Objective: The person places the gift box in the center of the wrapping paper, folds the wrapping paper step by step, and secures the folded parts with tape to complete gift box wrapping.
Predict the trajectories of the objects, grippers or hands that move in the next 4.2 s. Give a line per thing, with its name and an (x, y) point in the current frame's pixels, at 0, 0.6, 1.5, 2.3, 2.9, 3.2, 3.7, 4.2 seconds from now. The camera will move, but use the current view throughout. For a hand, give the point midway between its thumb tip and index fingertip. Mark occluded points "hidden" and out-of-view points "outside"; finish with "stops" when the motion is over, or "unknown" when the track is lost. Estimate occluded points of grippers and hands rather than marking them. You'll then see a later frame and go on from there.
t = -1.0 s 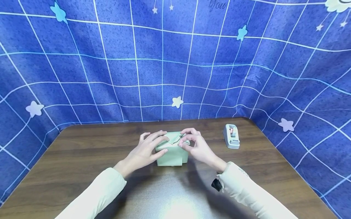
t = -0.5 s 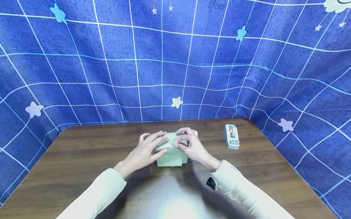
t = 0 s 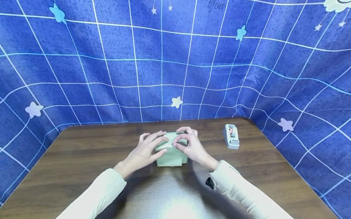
right hand: (169, 145) (169, 144) (169, 144) (170, 145) (171, 136) (173, 135) (174, 135) (180, 137)

